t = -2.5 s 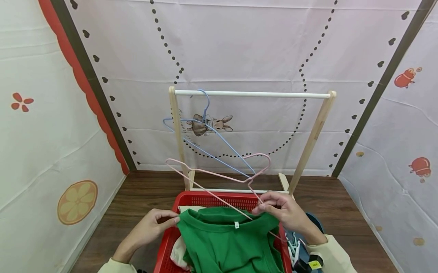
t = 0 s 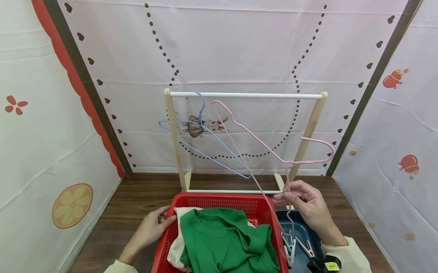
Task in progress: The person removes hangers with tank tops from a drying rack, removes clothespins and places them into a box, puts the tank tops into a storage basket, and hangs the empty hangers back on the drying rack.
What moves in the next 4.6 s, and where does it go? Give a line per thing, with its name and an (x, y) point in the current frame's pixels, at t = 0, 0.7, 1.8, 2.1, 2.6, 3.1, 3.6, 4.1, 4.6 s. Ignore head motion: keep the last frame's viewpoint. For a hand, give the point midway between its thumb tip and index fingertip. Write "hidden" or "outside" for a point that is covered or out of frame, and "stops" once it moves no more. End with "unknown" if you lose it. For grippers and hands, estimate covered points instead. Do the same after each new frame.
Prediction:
pink wire hanger: (264, 161) (277, 163) (292, 161) (294, 156) (298, 147) (298, 147) (294, 151) stops
right hand: (275, 192) (281, 187) (286, 162) (290, 154) (293, 144) (292, 138) (286, 142) (284, 145) (289, 148)

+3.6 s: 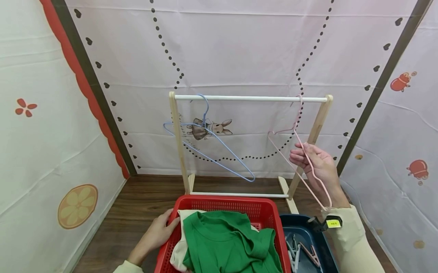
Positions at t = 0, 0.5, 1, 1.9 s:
right hand: (290, 145) (289, 148) (293, 151) (308, 164)

